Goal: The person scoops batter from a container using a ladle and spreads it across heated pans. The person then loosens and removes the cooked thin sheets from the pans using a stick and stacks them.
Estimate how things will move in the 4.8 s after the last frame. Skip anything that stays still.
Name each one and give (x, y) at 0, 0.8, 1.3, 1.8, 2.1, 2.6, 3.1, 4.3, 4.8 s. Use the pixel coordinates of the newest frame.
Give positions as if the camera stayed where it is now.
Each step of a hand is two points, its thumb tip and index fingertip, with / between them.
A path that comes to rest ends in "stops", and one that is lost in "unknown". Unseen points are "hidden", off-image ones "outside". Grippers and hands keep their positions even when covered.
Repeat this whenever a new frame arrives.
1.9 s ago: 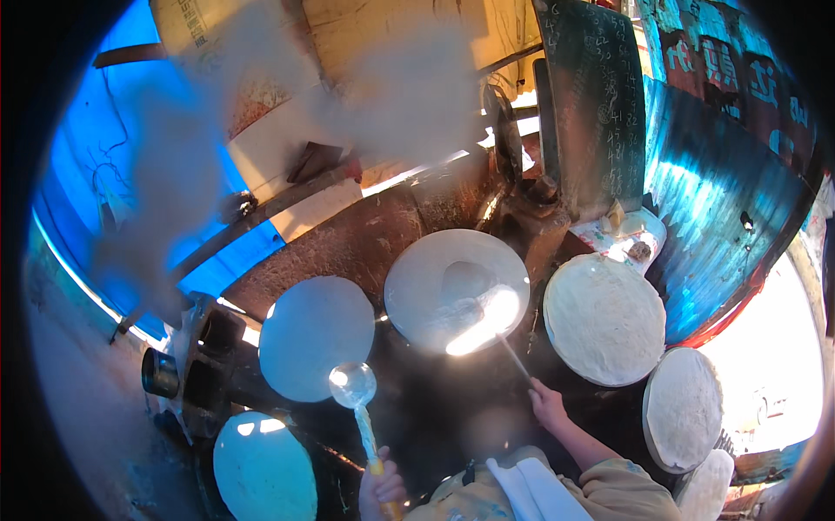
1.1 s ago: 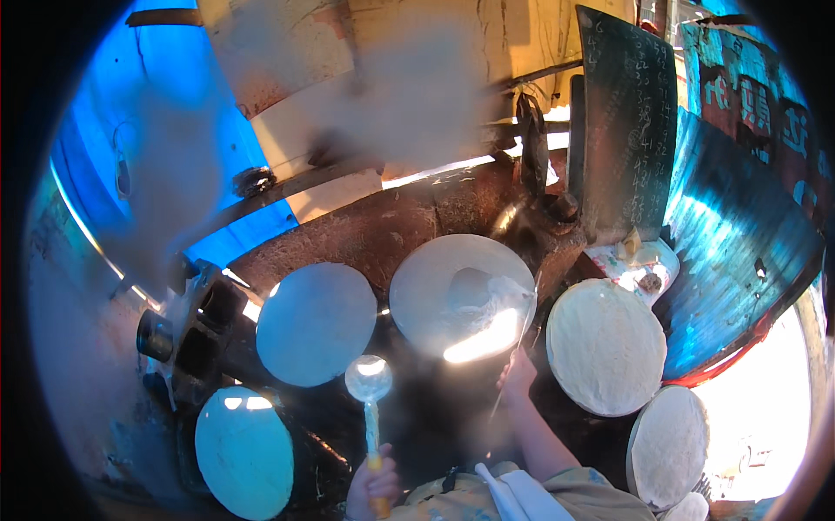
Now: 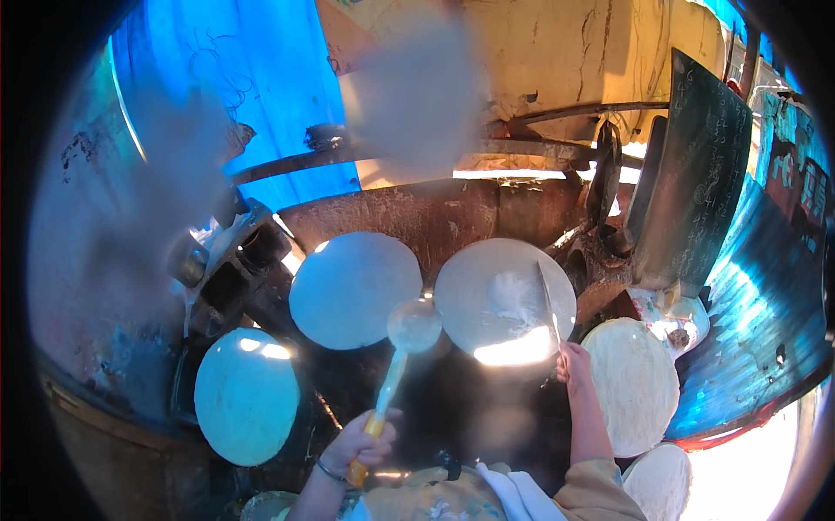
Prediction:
metal ladle with yellow handle: (394, 373) (474, 334) (442, 310) (397, 325) (355, 387) (324, 331) (442, 358) (417, 392) (519, 421)
long flat wooden stick: (555, 326) (526, 362) (485, 323) (493, 342) (565, 327) (468, 399) (555, 413) (743, 348) (761, 457)
thin round cooked sheet: (631, 387) (631, 387) (631, 387) (631, 387) (631, 387) (631, 387) (631, 387) (687, 385) (677, 520)
left hand: (383, 439)/(398, 410) (494, 365)/(489, 362) (459, 348)/(465, 342) (385, 361)/(406, 354) (356, 426)/(368, 417) (342, 378)/(346, 366) (425, 387)/(445, 383) (415, 427)/(430, 421) (492, 441)/(511, 444)
right hand: (558, 343)/(557, 351) (525, 361)/(520, 365) (493, 361)/(492, 360) (517, 358)/(517, 349) (559, 338)/(558, 337) (485, 435)/(491, 422) (544, 440)/(554, 428) (718, 417)/(718, 423) (746, 496)/(746, 500)

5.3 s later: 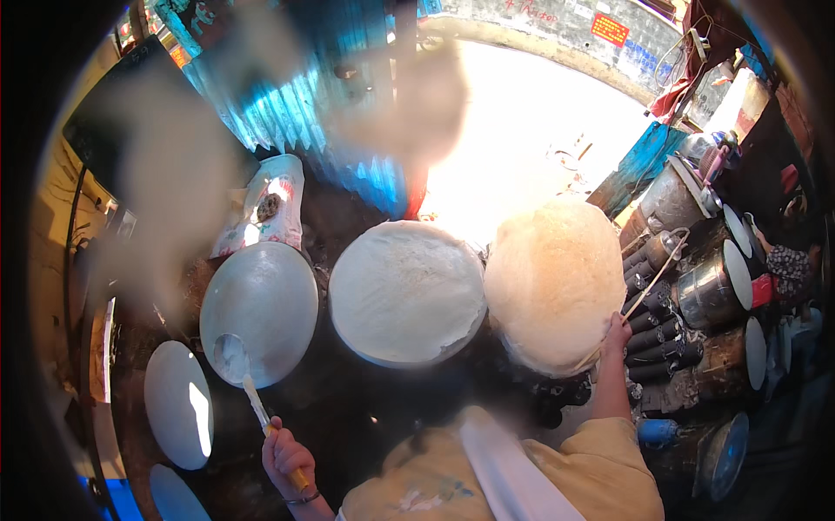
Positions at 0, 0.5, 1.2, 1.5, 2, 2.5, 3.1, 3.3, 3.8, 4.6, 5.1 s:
metal ladle with yellow handle: (256, 404) (288, 384) outside outside outside outside outside outside outside (278, 290) (258, 282)
long flat wooden stick: (646, 292) (614, 357) (309, 435) outside outside outside outside outside (301, 513) (324, 308) (299, 314)
thin round cooked sheet: (555, 287) (535, 300) stops
left hand: (267, 428)/(274, 414) (299, 417)/(308, 398) outside outside outside outside outside outside outside (291, 321)/(284, 304) (263, 315)/(261, 297)
right hand: (615, 310)/(612, 312) (601, 361)/(595, 369) (370, 434)/(357, 430) outside outside outside outside outside (354, 502)/(335, 503) (345, 341)/(346, 336) (306, 331)/(308, 328)

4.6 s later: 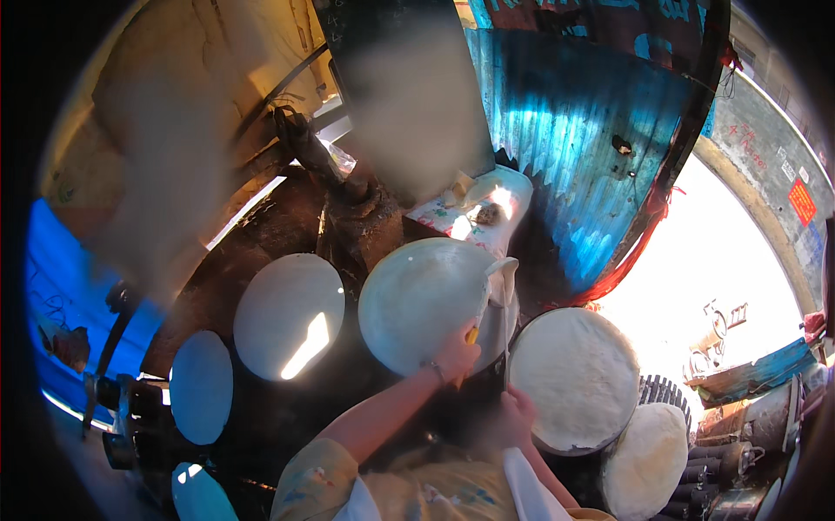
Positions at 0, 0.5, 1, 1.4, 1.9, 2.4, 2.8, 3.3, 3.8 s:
metal ladle with yellow handle: (483, 309) (461, 282) (433, 270) (390, 279) (329, 369) (304, 373) (305, 374) (300, 374) (303, 384)
long flat wooden stick: (506, 349) (481, 338) (469, 320) (462, 311) (447, 316) (485, 283) (465, 279) (438, 318) (458, 335)
left hand: (477, 344)/(477, 321) (446, 313)/(453, 296) (424, 300)/(428, 282) (390, 317)/(387, 303) (337, 426)/(330, 400) (320, 428)/(320, 401) (326, 433)/(321, 401) (328, 440)/(321, 403) (331, 443)/(324, 410)
right hand: (504, 389)/(506, 384) (478, 357)/(477, 353) (466, 338)/(466, 335) (458, 325)/(459, 323) (473, 333)/(471, 331) (495, 314)/(494, 311) (491, 308)/(489, 305) (485, 325)/(480, 323) (504, 330)/(497, 328)

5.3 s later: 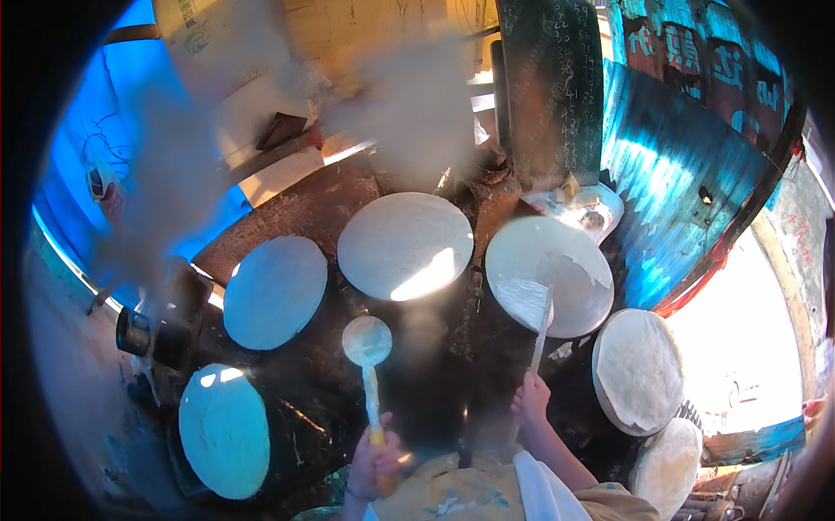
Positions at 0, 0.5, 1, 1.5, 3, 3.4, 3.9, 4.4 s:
metal ladle with yellow handle: (372, 391) (396, 376) (411, 364) (410, 355) (426, 362) (418, 366) (509, 288) (521, 308)
long flat wooden stick: (538, 352) (564, 348) (550, 347) (580, 358) (570, 334) (562, 330) (556, 333) (550, 339)
left hand: (390, 445)/(387, 412) (406, 431)/(409, 401) (414, 419)/(419, 388) (416, 408)/(422, 381) (429, 407)/(436, 383) (417, 415)/(427, 390) (499, 343)/(509, 315) (537, 339)/(532, 340)
right hand: (524, 370)/(522, 366) (548, 365)/(542, 369) (556, 383)/(552, 386) (577, 389)/(578, 383) (564, 341)/(561, 337) (566, 342)/(562, 345) (571, 364)/(564, 364) (551, 358)/(543, 355)

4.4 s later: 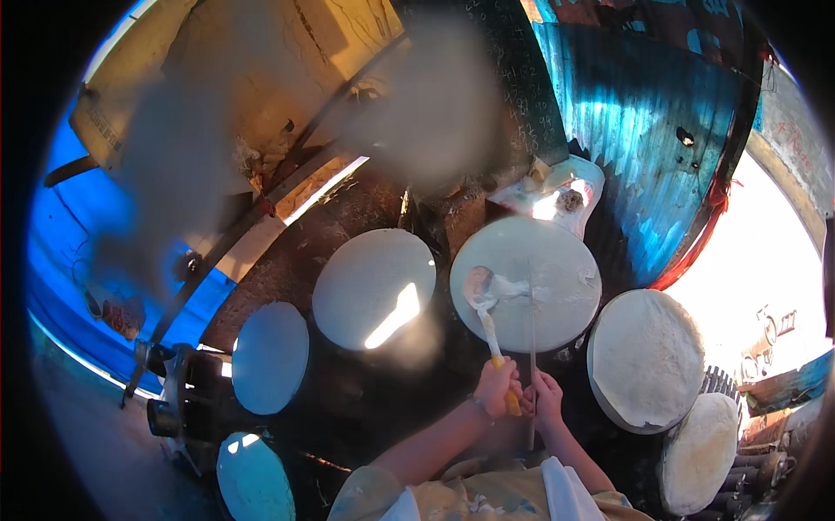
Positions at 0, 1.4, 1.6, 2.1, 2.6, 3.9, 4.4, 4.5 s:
metal ladle with yellow handle: (491, 328) (449, 295) (421, 329) (448, 321) (567, 303) (533, 283) (445, 347) (430, 363)
long flat wooden stick: (532, 352) (557, 322) (526, 340) (543, 370) (583, 343) (604, 310) (592, 352) (594, 359)
left hand: (514, 357)/(509, 359) (454, 327)/(471, 318) (414, 357)/(428, 347) (447, 360)/(462, 350) (560, 339)/(559, 326) (529, 305)/(530, 304) (448, 378)/(457, 369) (436, 396)/(446, 386)
right hand: (536, 372)/(528, 370) (559, 337)/(554, 332) (527, 363)/(527, 358) (544, 395)/(544, 390) (573, 386)/(584, 380) (597, 367)/(610, 354) (585, 401)/(595, 389) (583, 405)/(594, 394)

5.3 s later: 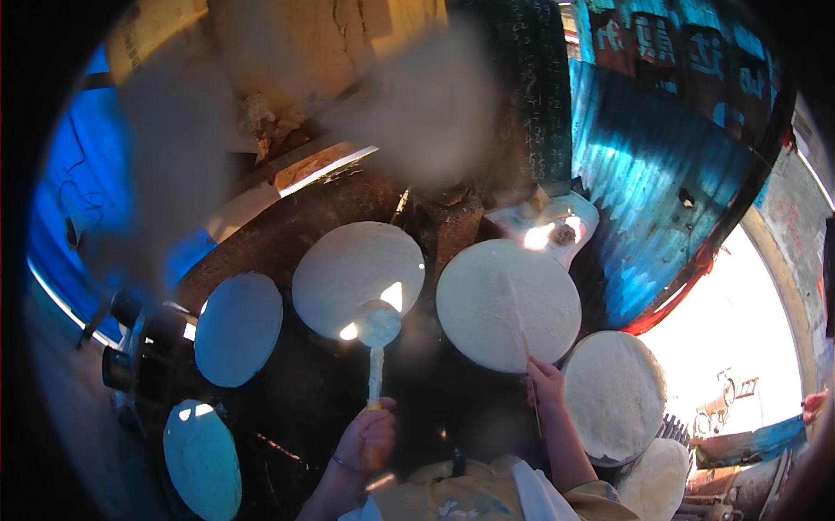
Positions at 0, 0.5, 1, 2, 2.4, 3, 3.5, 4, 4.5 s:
metal ladle with yellow handle: (376, 369) (255, 441) outside outside outside outside (329, 489) (489, 445) (500, 439)
long flat wooden stick: (526, 345) (438, 340) (284, 410) (173, 404) (136, 400) (253, 470) (660, 349) (765, 389) (600, 487)
thin round cooked sheet: (202, 461) (202, 461) (202, 461) (211, 450) (165, 469) (306, 503) (557, 437) (720, 470) (651, 497)
left hand: (383, 404)/(390, 396) (292, 463)/(287, 447) outside outside outside outside (350, 509)/(352, 501) (478, 469)/(500, 464) (484, 457)/(507, 453)
right hand: (534, 363)/(533, 356) (446, 365)/(442, 359) (304, 433)/(307, 434) (189, 390)/(190, 385) (160, 403)/(161, 400) (298, 470)/(295, 470) (627, 427)/(626, 431) (752, 443)/(751, 451) (613, 511)/(614, 512)

